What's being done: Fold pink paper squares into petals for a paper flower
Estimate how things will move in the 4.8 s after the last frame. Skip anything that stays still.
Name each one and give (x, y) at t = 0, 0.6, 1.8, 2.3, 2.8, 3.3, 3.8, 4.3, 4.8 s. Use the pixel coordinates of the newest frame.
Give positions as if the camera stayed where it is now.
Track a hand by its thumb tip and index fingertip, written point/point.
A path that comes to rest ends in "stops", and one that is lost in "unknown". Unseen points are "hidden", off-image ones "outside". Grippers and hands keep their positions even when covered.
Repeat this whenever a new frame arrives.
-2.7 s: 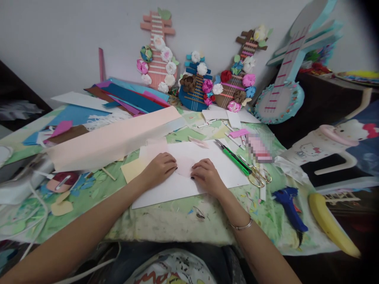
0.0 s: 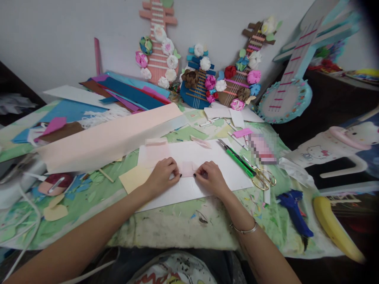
pale pink paper square: (188, 169) (188, 169) (187, 170) (185, 171) (185, 171) (187, 171) (188, 172) (188, 177) (187, 168)
left hand: (178, 173)/(176, 176) (183, 176)/(185, 178) (177, 183)/(182, 179) (171, 182)/(176, 179) (172, 183)/(176, 180) (179, 186)/(185, 180) (179, 187)/(184, 183) (175, 189)/(178, 183) (177, 166)/(182, 157)
right hand: (197, 174)/(199, 176) (197, 177)/(191, 176) (199, 182)/(194, 180) (202, 181)/(199, 182) (202, 182)/(197, 181) (196, 183)/(188, 180) (199, 184)/(193, 183) (205, 188)/(201, 190) (199, 164)/(192, 164)

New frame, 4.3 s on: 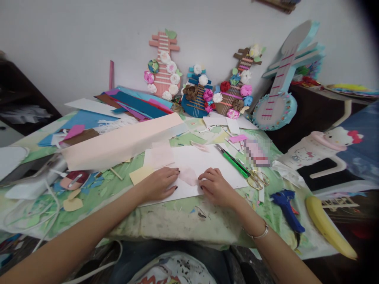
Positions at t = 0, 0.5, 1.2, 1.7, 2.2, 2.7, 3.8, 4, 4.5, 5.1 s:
pale pink paper square: (188, 176) (188, 169) stops
left hand: (176, 187)/(179, 181) (179, 167)/(183, 159) (184, 167)/(185, 170) (178, 166)/(181, 170) (178, 167)/(181, 170) (177, 168)/(182, 172) (180, 169)/(180, 171) stops
right hand: (204, 186)/(200, 188) (198, 165)/(192, 165) (199, 169)/(197, 171) (201, 168)/(195, 165) (201, 167)/(196, 167) (200, 169)/(196, 169) (199, 168)/(199, 170) stops

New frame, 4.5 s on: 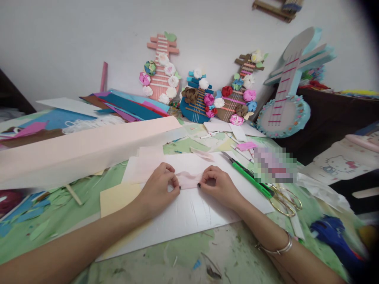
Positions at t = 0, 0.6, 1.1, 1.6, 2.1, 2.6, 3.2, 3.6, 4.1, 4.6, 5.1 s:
left hand: (175, 185)/(176, 190) (175, 188)/(175, 192) (174, 187)/(178, 186) (178, 189)/(184, 193) (180, 198)/(187, 192) (179, 198)/(188, 194) (179, 197)/(181, 200) (179, 196)/(177, 202) (178, 195)/(172, 203) (175, 183)/(174, 188) (178, 182)/(180, 183)
right hand: (203, 184)/(203, 187) (201, 184)/(203, 187) (201, 184)/(204, 189) (202, 185)/(205, 188) (199, 188)/(190, 190) (198, 192)/(192, 194) (206, 191)/(203, 198) (208, 190)/(207, 199) (210, 191)/(208, 200) (212, 180)/(204, 179) (200, 181)/(198, 177)

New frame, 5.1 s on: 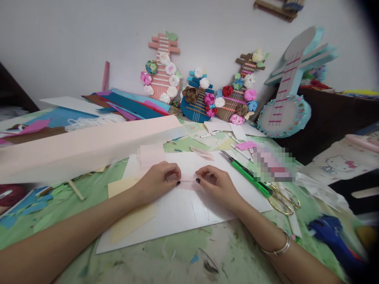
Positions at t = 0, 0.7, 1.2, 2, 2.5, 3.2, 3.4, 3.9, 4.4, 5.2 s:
left hand: (177, 180)/(179, 181) (188, 185)/(181, 174) (190, 188)/(191, 185) (186, 183)/(187, 181) (181, 185)/(187, 179) (179, 188)/(185, 183) (182, 177)/(185, 184) (186, 182)/(188, 176) (192, 189)/(187, 197) (192, 186)/(186, 196)
right hand: (199, 179)/(197, 175) (191, 188)/(192, 179) (192, 188)/(193, 179) (197, 182)/(197, 180) (204, 184)/(200, 180) (208, 185)/(205, 182) (209, 176)/(205, 181) (202, 175)/(203, 169) (196, 180)/(198, 171) (194, 184)/(195, 179)

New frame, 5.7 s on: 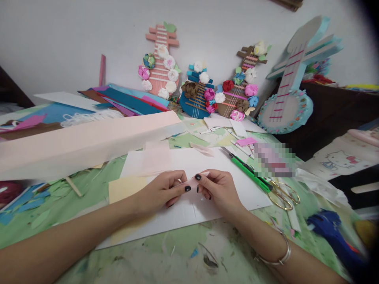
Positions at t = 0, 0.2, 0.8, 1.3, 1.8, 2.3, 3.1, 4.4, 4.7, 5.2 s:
pale pink paper square: (193, 181) (193, 182) (194, 175) (185, 185) (189, 190) (191, 193) (189, 199) (190, 188) stops
left hand: (192, 185)/(184, 193) (192, 185)/(183, 194) (188, 177)/(182, 184) (193, 187)/(186, 194) (188, 184)/(178, 191) (191, 191)/(182, 189) (191, 186)/(185, 187) (191, 185)/(185, 186) (189, 186)/(185, 187) (188, 188)/(186, 190)
right hand: (196, 174)/(197, 186) (197, 173)/(197, 188) (209, 166)/(197, 170) (192, 183)/(190, 184) (190, 184)/(192, 197) (192, 182)/(189, 191) (192, 182)/(190, 184) (194, 184)/(195, 184) (194, 184)/(195, 185) (189, 189)/(195, 179)

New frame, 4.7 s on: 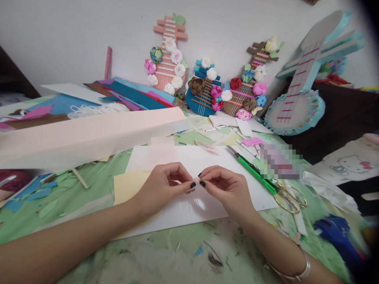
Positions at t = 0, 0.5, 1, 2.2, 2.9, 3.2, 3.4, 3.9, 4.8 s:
pale pink paper square: (197, 185) (197, 186) (197, 184) (198, 177) (197, 171) (207, 144) (201, 146) (190, 168) (194, 184)
folded pink paper petal: (207, 148) (207, 148) (207, 148) (207, 148) (207, 148) (207, 148) (195, 142) (176, 166) (202, 182)
left hand: (196, 184)/(191, 184) (194, 186)/(193, 187) (193, 183)/(192, 185) (188, 178)/(189, 173) (188, 170)/(180, 166) (183, 164)/(176, 161) (182, 164)/(176, 162) (185, 168)/(183, 151) (185, 184)/(183, 183)
right hand: (202, 182)/(203, 183) (196, 187)/(202, 177) (199, 183)/(204, 177) (210, 173)/(207, 172) (210, 168)/(210, 169) (216, 146)/(217, 146) (212, 145)/(213, 146) (202, 164)/(203, 165) (204, 179)/(203, 178)

